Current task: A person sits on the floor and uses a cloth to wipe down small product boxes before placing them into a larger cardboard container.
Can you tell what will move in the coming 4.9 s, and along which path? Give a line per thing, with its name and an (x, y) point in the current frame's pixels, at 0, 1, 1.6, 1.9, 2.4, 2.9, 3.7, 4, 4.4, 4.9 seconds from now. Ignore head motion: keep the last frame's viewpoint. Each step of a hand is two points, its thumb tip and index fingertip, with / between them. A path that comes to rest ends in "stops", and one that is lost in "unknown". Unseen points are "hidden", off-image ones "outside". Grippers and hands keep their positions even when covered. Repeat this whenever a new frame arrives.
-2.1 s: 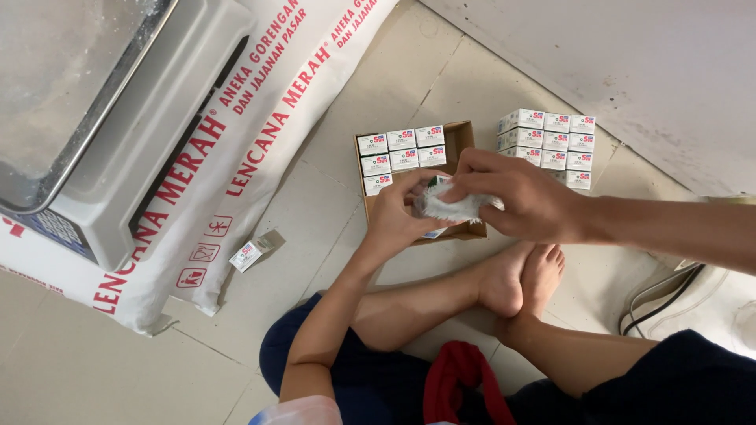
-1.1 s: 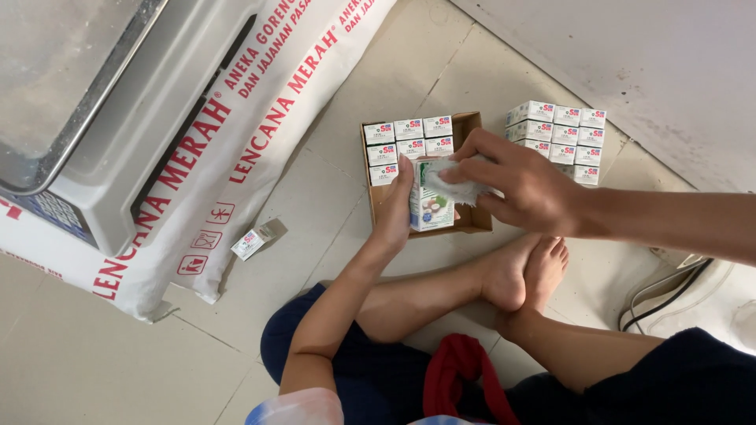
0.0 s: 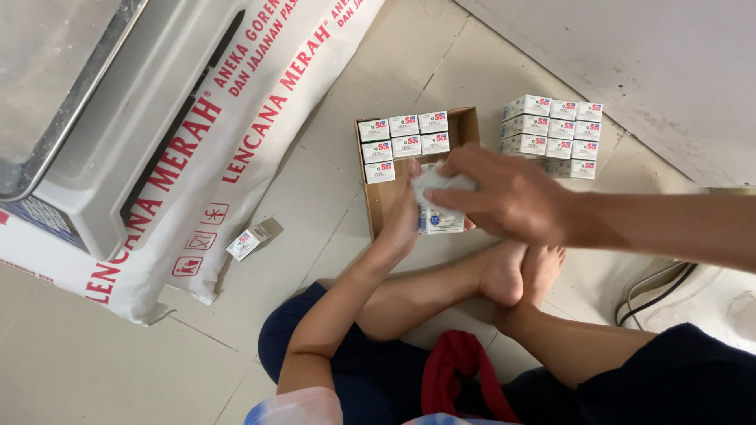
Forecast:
green and white coconut cream carton: (442, 205) (442, 190) (444, 204) (441, 197) (425, 186) (423, 189) (425, 185) (427, 178) (433, 177) (433, 196)
fluffy pale grey cloth: (442, 189) (439, 218) (445, 180) (452, 163) (443, 218) (454, 189) (439, 161) (431, 212) (430, 203) (444, 154)
left hand: (419, 164)/(436, 160) (409, 161)/(426, 159) (417, 158)/(461, 168) (424, 156)/(435, 149) (396, 136)/(440, 153) (378, 155)/(417, 145) (407, 162)/(424, 124) (400, 161)/(419, 138) (403, 162)/(424, 145) (408, 166)/(424, 150)
right hand: (455, 196)/(434, 197) (459, 237)/(434, 235) (444, 239)/(428, 238) (463, 171)/(448, 171) (464, 194)/(445, 188) (469, 192)/(450, 194) (467, 157)/(435, 162) (444, 227)/(427, 225) (440, 225)/(423, 221) (449, 168)/(442, 164)

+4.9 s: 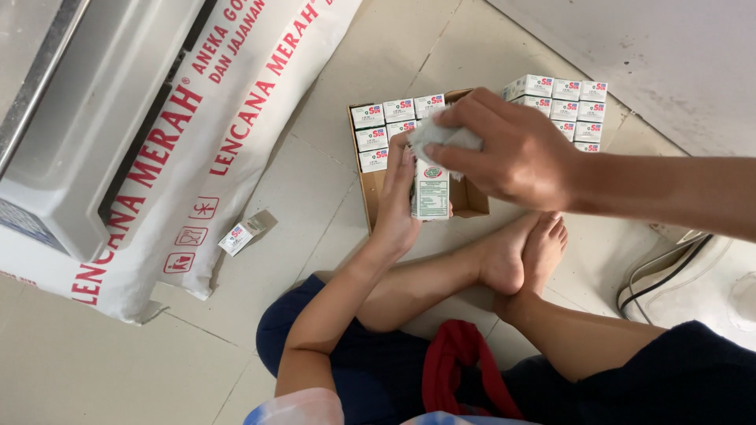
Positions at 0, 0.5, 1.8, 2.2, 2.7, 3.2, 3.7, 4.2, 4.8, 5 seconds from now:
green and white coconut cream carton: (431, 185) (428, 166) (418, 190) (404, 176) (412, 192) (399, 179) (410, 182) (411, 174) (406, 189) (400, 171)
fluffy pale grey cloth: (442, 142) (430, 197) (425, 150) (439, 190) (410, 168) (397, 214) (419, 141) (415, 190) (410, 146) (405, 199)
left hand: (404, 154)/(421, 137) (404, 147)/(427, 134) (384, 158)/(435, 142) (380, 143)/(402, 144) (385, 144)/(419, 152) (373, 140)/(406, 145) (383, 137)/(408, 148) (369, 139)/(411, 139) (376, 150)/(417, 142) (367, 139)/(415, 136)
right hand: (447, 156)/(441, 152) (433, 227)/(425, 221) (419, 156)/(420, 144) (438, 225)/(453, 231) (410, 197)/(423, 182) (409, 256)/(419, 250) (412, 176)/(422, 169) (410, 233)/(413, 221) (416, 197)/(414, 162) (403, 235)/(416, 227)

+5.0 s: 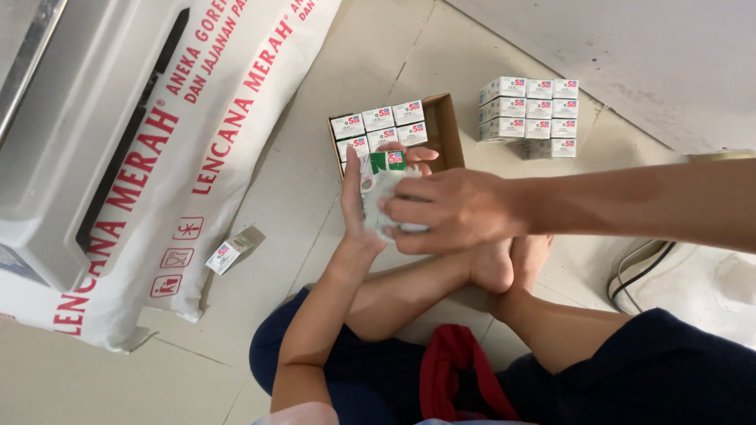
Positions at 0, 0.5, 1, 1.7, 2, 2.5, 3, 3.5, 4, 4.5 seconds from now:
green and white coconut cream carton: (384, 177) (412, 181) (429, 196) (413, 200) (394, 192) (404, 190) (400, 172) (406, 186) (390, 187) (401, 187)
fluffy pale grey cloth: (389, 205) (429, 198) (468, 161) (447, 192) (430, 197) (431, 175) (412, 204) (420, 172) (393, 236) (417, 214)
left hand: (349, 148)/(396, 142) (371, 151)/(384, 141) (401, 158)/(441, 164) (395, 195)/(419, 162) (379, 198)/(398, 159) (375, 185)/(403, 158) (359, 166)/(397, 145) (348, 157)/(413, 141) (324, 163)/(402, 153) (356, 149)/(408, 142)
right hand: (388, 241)/(402, 233) (435, 202)/(423, 208) (489, 167)/(463, 170) (454, 193)/(433, 202) (447, 200)/(420, 211) (427, 170)/(418, 175) (420, 218)/(406, 217) (418, 178)/(406, 177) (416, 294)/(391, 267) (421, 259)/(408, 242)

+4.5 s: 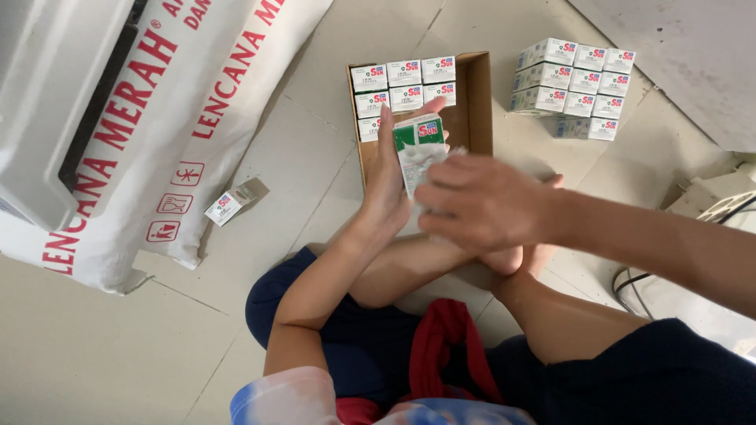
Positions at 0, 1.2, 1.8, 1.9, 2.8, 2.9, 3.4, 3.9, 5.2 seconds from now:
green and white coconut cream carton: (423, 156) (415, 163) (407, 144) (415, 138) (410, 137) (410, 144) (410, 143) (398, 134) (417, 141)
fluffy pale grey cloth: (439, 189) (429, 163) (430, 155) (435, 147) (410, 173) (414, 148) (425, 155) (425, 170) (425, 165)
left hand: (379, 107)/(436, 105) (393, 112)/(440, 123) (361, 110)/(410, 105) (376, 97)/(414, 100) (366, 102)/(418, 101) (371, 99)/(423, 100) (363, 100)/(399, 89) (355, 100)/(390, 91) (373, 130)/(409, 111)
right hand: (439, 239)/(425, 218) (429, 195)/(424, 190) (431, 167)/(426, 176) (440, 155)/(432, 161) (413, 192)/(405, 188) (417, 169)/(410, 164) (422, 174)/(418, 166) (433, 186)/(417, 186) (444, 174)/(413, 180)

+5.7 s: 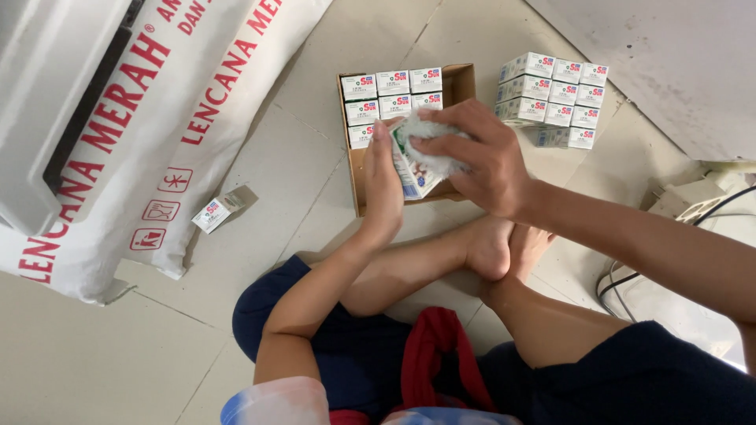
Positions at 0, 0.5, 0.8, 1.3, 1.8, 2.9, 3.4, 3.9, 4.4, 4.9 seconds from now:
green and white coconut cream carton: (417, 162) (403, 153) (421, 166) (405, 152) (402, 146) (411, 156) (397, 141) (415, 154) (430, 172) (412, 176)
fluffy pale grey cloth: (435, 139) (430, 159) (436, 138) (431, 154) (417, 169) (428, 131) (423, 155) (430, 156) (437, 136) (432, 156)
left hand: (373, 125)/(413, 120) (362, 129)/(393, 113) (379, 133)/(413, 124) (365, 129)/(398, 115) (361, 127)/(395, 111) (360, 124)/(403, 113) (352, 123)/(385, 108) (373, 129)/(412, 116) (394, 134)/(424, 128) (380, 126)/(415, 122)
right hand: (438, 145)/(419, 150) (430, 169)/(417, 172) (434, 144)/(421, 148) (426, 160)/(416, 164) (417, 171)/(404, 184) (440, 128)/(412, 140) (421, 163)/(410, 167) (437, 162)/(414, 167) (450, 149)/(421, 141) (436, 179)/(419, 181)

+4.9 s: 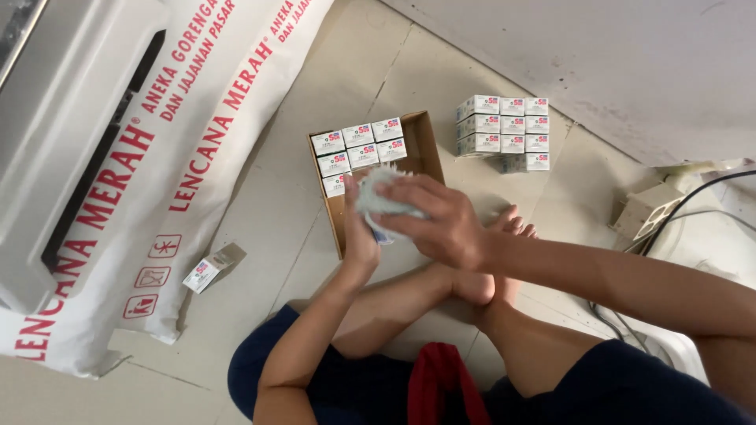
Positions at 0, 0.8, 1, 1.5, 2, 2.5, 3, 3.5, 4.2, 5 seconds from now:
green and white coconut cream carton: (383, 218) (378, 194) (381, 202) (379, 192) (440, 213) (425, 234) (426, 236) (392, 228) (368, 218) (367, 211)
fluffy pale grey cloth: (387, 201) (382, 206) (374, 168) (406, 196) (459, 251) (474, 244) (466, 267) (422, 250) (395, 259) (395, 253)
left hand: (347, 177)/(380, 170) (336, 174)/(383, 174) (347, 157)/(359, 151) (329, 172)/(377, 161) (411, 204)/(442, 194) (395, 210)/(406, 173) (380, 219)/(416, 193) (347, 217)/(383, 185) (318, 213)/(350, 173) (313, 206)/(350, 176)
right hand: (392, 221)/(380, 224) (396, 235)/(387, 235) (389, 196)/(375, 187) (433, 217)/(407, 220) (490, 273)/(457, 269) (505, 280)/(462, 268) (501, 298)/(457, 292) (461, 288)/(417, 273) (422, 290)/(397, 286) (419, 275)/(392, 277)

